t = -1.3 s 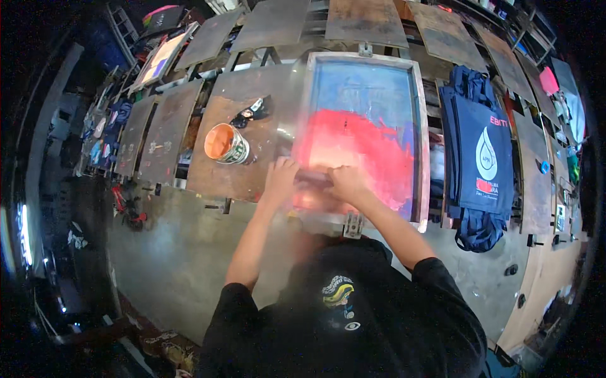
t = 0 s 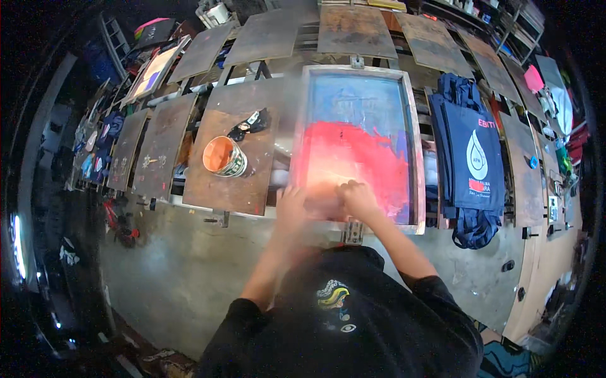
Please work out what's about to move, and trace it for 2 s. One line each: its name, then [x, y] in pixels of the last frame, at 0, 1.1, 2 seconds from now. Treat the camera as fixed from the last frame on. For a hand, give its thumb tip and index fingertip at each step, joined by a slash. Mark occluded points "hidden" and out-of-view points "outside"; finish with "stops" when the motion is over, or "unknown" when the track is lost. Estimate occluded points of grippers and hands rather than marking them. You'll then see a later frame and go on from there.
screen printing squeegee: [322, 202] [338, 163] [306, 159]
left hand: [317, 208]/[306, 197] [322, 163]/[329, 149] [301, 169]/[294, 152]
right hand: [344, 203]/[344, 197] [352, 178]/[355, 171] [323, 167]/[322, 156]

